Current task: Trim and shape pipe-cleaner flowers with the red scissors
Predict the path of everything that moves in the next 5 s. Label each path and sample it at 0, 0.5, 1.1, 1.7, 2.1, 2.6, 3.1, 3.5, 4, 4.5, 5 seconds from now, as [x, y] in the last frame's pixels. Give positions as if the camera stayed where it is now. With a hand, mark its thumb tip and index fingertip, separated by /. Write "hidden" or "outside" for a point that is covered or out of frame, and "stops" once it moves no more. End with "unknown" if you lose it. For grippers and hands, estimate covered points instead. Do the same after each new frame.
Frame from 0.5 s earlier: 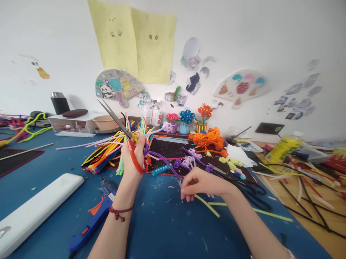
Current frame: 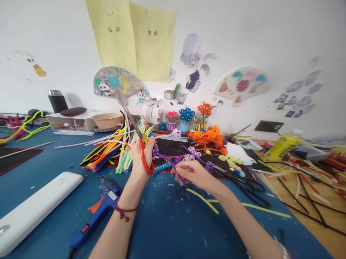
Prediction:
red-handled scissors: [142, 140] [130, 137] [147, 139] [127, 137] [136, 137] [140, 138] [147, 139] [153, 139] [132, 136] [140, 137] [139, 138]
lilac pipe-cleaner flower: [176, 134] [162, 128] [180, 137] [164, 126] [173, 130] [173, 133] [178, 136] [184, 139] [165, 129] [173, 136] [166, 131]
dark purple pipe-cleaner flower: [155, 151] [145, 147] [159, 152] [144, 148] [150, 150] [154, 150] [160, 153] [165, 156] [148, 148] [153, 150] [153, 149]
left hand: [155, 137]/[153, 145] [144, 136]/[142, 142] [159, 139]/[157, 146] [143, 135]/[140, 140] [152, 137]/[149, 143] [153, 138]/[151, 145] unknown
right hand: [175, 169]/[174, 178] [182, 176]/[184, 184] [174, 167]/[172, 168] [184, 178]/[187, 186] [183, 162]/[180, 171] [177, 175]/[179, 186] [184, 174]/[195, 190] [174, 168]/[170, 173] [190, 171]/[192, 178] [198, 161]/[198, 166] [199, 170]/[199, 172]

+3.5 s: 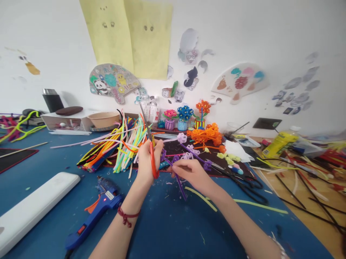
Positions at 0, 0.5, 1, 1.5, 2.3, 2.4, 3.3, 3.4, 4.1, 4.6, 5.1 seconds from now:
red-handled scissors: [150, 138] [129, 136] [137, 136] [136, 137] hidden hidden [148, 143] [154, 143] [155, 141] [153, 141] [159, 142]
lilac pipe-cleaner flower: [182, 137] [163, 128] [171, 134] [164, 129] hidden hidden [174, 156] [167, 177] [179, 187] [171, 189] [173, 189]
dark purple pipe-cleaner flower: [163, 155] [145, 147] [151, 149] [151, 148] hidden hidden hidden hidden hidden hidden hidden
dark purple pipe-cleaner flower: [176, 160] [176, 160] [176, 160] [176, 160] [176, 160] [176, 159] [183, 132] [181, 130] [166, 133] [164, 135] [172, 137]
left hand: [164, 141]/[162, 149] [144, 135]/[144, 142] [152, 137]/[148, 143] [148, 135]/[148, 142] unknown
right hand: [172, 167]/[168, 172] [189, 169]/[190, 177] [196, 160]/[196, 164] [197, 168]/[198, 170] [199, 167]/[198, 169] [199, 163]/[200, 169] [205, 146]/[202, 148] [204, 146]/[201, 147] [193, 154]/[189, 153] [185, 160]/[183, 159] [186, 151]/[182, 158]

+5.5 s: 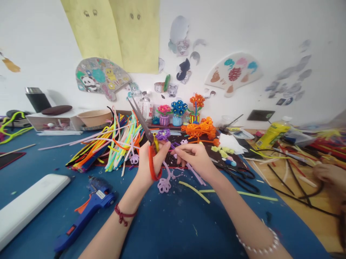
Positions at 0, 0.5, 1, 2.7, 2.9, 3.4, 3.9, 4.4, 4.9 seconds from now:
red-handled scissors: [152, 140] [138, 137] [137, 136] hidden [120, 136] stops
lilac pipe-cleaner flower: [164, 186] [163, 185] [162, 184] [204, 159] [200, 166] hidden hidden hidden hidden
dark purple pipe-cleaner flower: [163, 135] [149, 129] [149, 130] hidden [130, 128] stops
left hand: [170, 143]/[165, 151] [157, 138]/[154, 143] [158, 137]/[154, 144] unknown
right hand: [175, 151]/[172, 156] [188, 178]/[192, 183] [184, 166]/[189, 174] [195, 142]/[197, 150] [191, 155]/[191, 159] [185, 158]/[189, 162] [190, 157]/[190, 160] [178, 173]/[180, 176] [187, 164]/[191, 165]

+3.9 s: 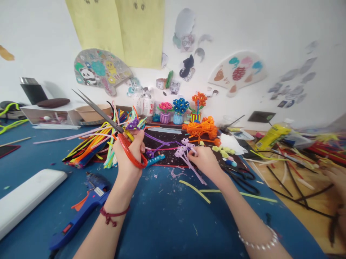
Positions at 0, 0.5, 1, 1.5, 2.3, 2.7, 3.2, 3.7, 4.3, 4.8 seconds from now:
red-handled scissors: [122, 132] [119, 132] [121, 132] [122, 132] [123, 131] [119, 132] [116, 132] [117, 132] [121, 133] [132, 132]
dark purple pipe-cleaner flower: [132, 124] [130, 125] [132, 125] [133, 126] [135, 126] [131, 126] [128, 126] [129, 126] [132, 127] [142, 128]
bunch of lilac pipe-cleaner flowers: [183, 150] [183, 150] [183, 150] [190, 147] [196, 143] [196, 144] [208, 151] [208, 151] [193, 145] [206, 140]
left hand: [146, 132]/[138, 135] [145, 132]/[135, 136] [146, 132]/[138, 136] [147, 133]/[139, 137] [149, 133]/[139, 137] [144, 132]/[135, 137] [140, 131]/[132, 135] [143, 132]/[134, 137] [144, 133]/[134, 138] [152, 136]/[147, 140]
right hand: [191, 156]/[191, 159] [179, 172]/[181, 175] [187, 163]/[191, 164] [194, 156]/[196, 159] [204, 152]/[205, 151] [205, 146]/[205, 134] [179, 148]/[176, 147] [179, 144]/[182, 147] [193, 136]/[195, 140] [169, 142]/[168, 144]

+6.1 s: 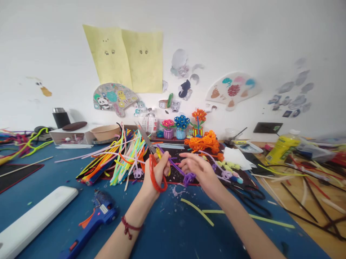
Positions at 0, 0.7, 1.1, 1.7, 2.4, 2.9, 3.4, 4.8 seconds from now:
red-handled scissors: [154, 151] [161, 154] [161, 153] [156, 151] [160, 155] [153, 148] [178, 164] [179, 163]
dark purple pipe-cleaner flower: [189, 178] [182, 164] [182, 161] [178, 172] [175, 187] [195, 154] [199, 153] [196, 155]
left hand: [171, 152]/[170, 159] [176, 156]/[175, 162] [176, 156]/[173, 166] [171, 154]/[167, 159] [175, 155]/[169, 163] [165, 152]/[164, 154] [186, 170]/[177, 172] [185, 171]/[176, 169]
right hand: [187, 162]/[179, 157] [183, 168]/[178, 154] [183, 165]/[182, 156] [181, 174]/[175, 165] [178, 191]/[170, 182] [197, 159]/[199, 152] [194, 160]/[203, 152] [191, 162]/[200, 153]

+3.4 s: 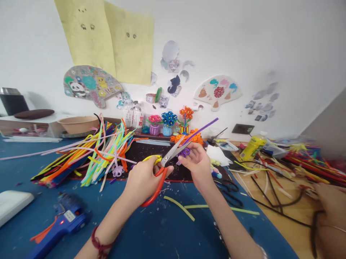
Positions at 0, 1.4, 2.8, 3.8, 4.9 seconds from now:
red-handled scissors: [163, 163] [164, 161] [166, 164] [165, 165] [169, 167]
dark purple pipe-cleaner flower: [184, 151] [182, 153] [184, 153] [183, 154] [182, 163]
left hand: [170, 168]/[161, 171] [170, 169]/[160, 168] [173, 171]/[162, 176] [172, 173]/[159, 180] [174, 178]/[164, 175]
right hand: [179, 158]/[189, 150] [177, 160]/[186, 151] [178, 159]/[188, 151] [189, 152]/[186, 148] [185, 156]/[185, 155]

